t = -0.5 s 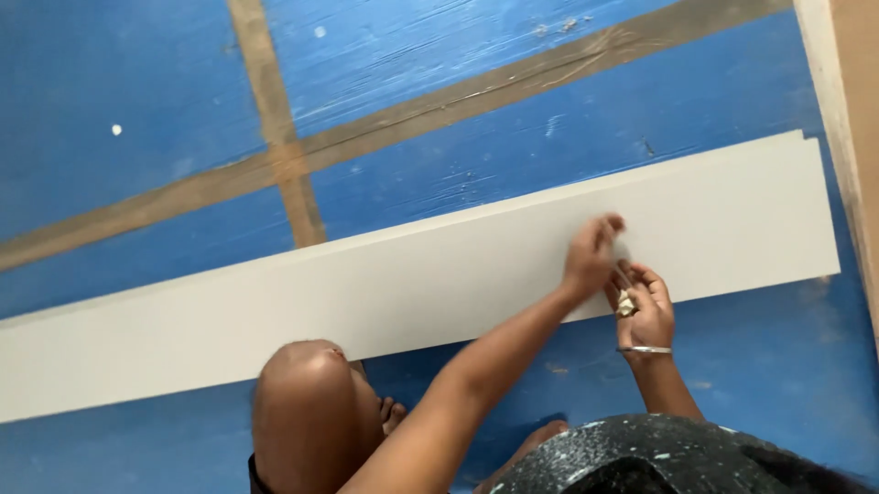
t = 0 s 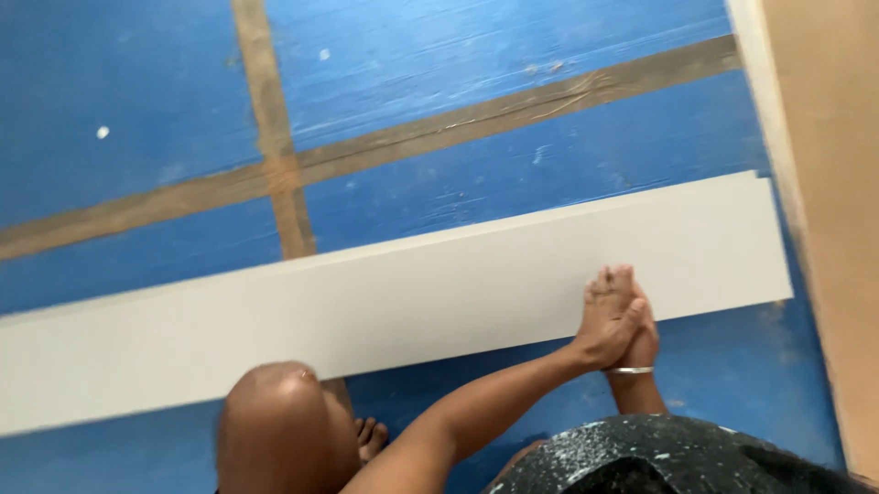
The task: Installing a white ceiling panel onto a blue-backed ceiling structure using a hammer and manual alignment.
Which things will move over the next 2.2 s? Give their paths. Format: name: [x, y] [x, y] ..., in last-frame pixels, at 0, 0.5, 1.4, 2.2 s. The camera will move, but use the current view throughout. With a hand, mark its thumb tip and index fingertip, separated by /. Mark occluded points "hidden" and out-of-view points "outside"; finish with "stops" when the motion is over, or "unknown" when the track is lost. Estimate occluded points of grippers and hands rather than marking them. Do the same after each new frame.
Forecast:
crumpled wad of cream tape: hidden hidden [681, 460] [631, 446]
left hand: [638, 300]/[632, 267] [567, 254]/[566, 268] [557, 293]/[556, 273] [348, 314]/[322, 266]
right hand: [647, 295]/[627, 267] [621, 309]/[613, 303] [680, 469]/[674, 464] [474, 382]/[475, 342]

